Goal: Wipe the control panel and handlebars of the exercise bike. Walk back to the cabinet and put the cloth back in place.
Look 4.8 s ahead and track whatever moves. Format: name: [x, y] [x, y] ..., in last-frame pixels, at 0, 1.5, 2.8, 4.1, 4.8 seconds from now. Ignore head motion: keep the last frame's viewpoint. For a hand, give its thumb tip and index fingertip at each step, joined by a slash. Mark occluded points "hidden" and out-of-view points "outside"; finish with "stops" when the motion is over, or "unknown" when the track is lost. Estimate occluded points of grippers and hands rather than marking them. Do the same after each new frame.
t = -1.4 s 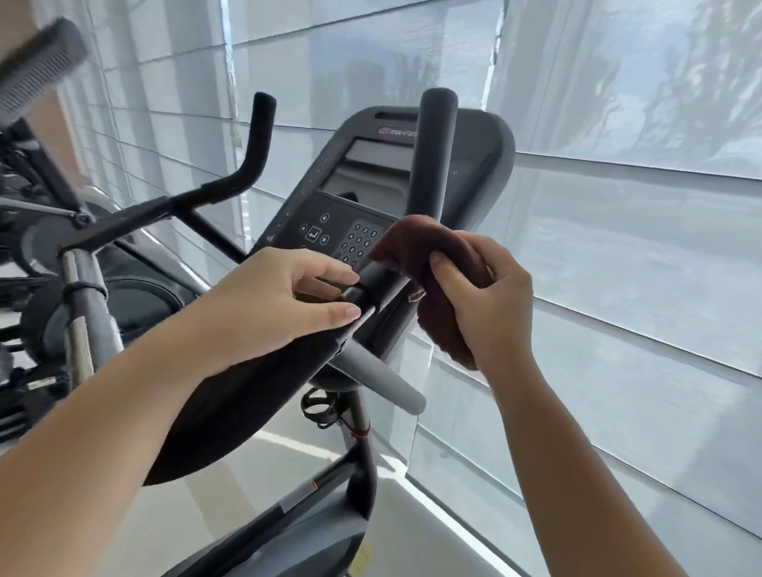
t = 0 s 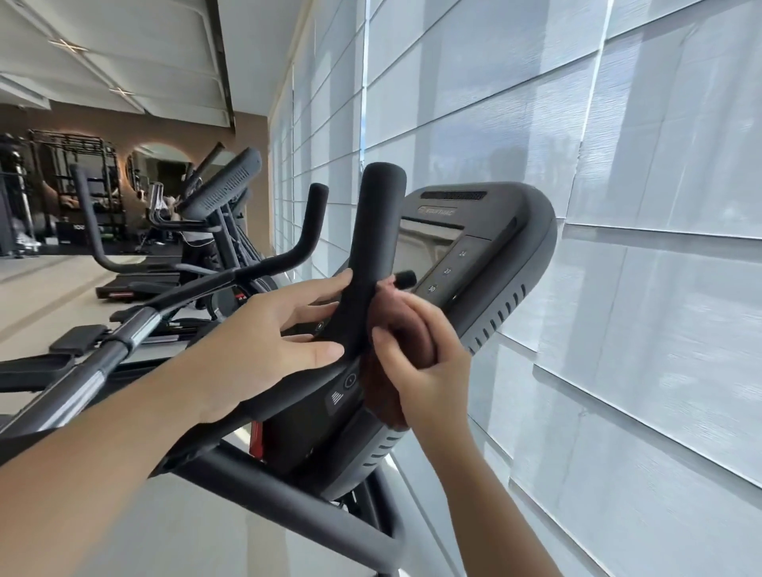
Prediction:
reddish-brown cloth: [395, 345] [392, 362] [227, 486] hidden hidden
left hand: [338, 349]/[358, 273] [230, 402]/[269, 362] [106, 465]/[136, 425] unknown
right hand: [374, 331]/[383, 293] [402, 335]/[422, 328] [238, 444]/[247, 419] unknown

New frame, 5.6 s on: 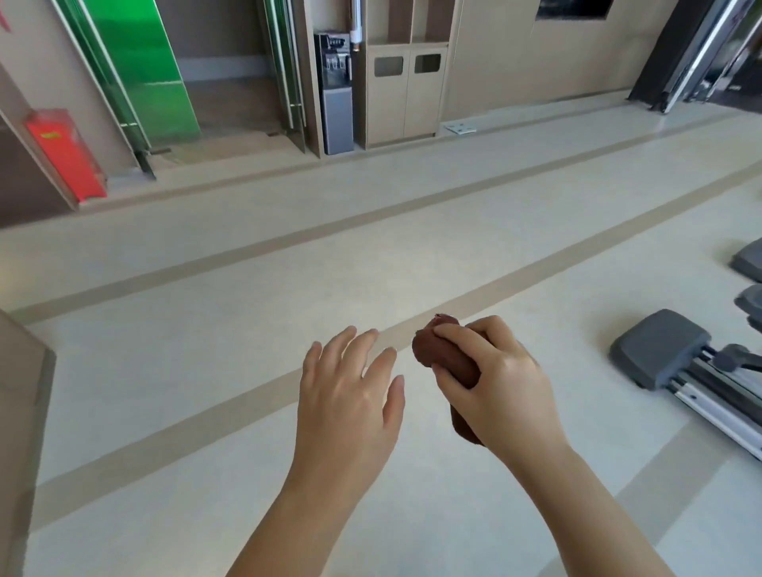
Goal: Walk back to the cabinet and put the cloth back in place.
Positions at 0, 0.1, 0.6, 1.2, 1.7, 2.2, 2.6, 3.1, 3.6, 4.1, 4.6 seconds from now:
reddish-brown cloth: [451, 362] [436, 309] [458, 185] [429, 112] [402, 74] [416, 51] [406, 42] [391, 27] [387, 13] [369, 7] outside
left hand: [389, 379]/[386, 363] [384, 324]/[379, 310] [422, 189]/[421, 179] [406, 117]/[402, 114] [387, 76]/[385, 75] [402, 54]/[401, 51] [393, 41]/[391, 41] [377, 26]/[375, 23] [376, 17]/[374, 14] [360, 11]/[358, 8] outside
right hand: [438, 367]/[434, 331] [427, 315]/[423, 286] [453, 188]/[452, 170] [425, 116]/[423, 103] [399, 77]/[398, 66] [414, 54]/[413, 44] [404, 44]/[403, 36] [389, 29]/[388, 21] [385, 13]/[384, 7] [366, 8]/[365, 2] outside

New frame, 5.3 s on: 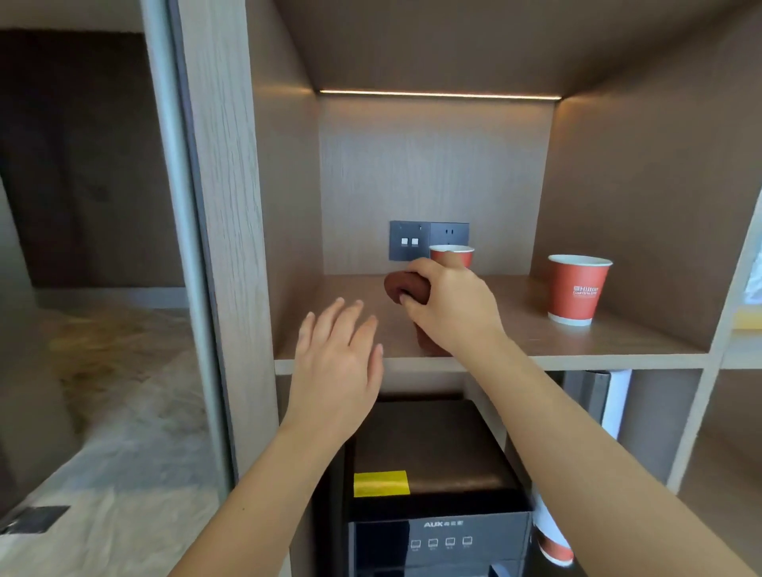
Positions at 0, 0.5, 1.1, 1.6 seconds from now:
reddish-brown cloth: [414, 300] [404, 313] [397, 307] [325, 301]
left hand: [370, 352]/[366, 324] [361, 341]/[356, 326] [355, 351]/[345, 321] [302, 354]/[272, 304]
right hand: [402, 289]/[404, 267] [369, 295]/[388, 258] [404, 325]/[412, 272] [310, 323]/[341, 270]

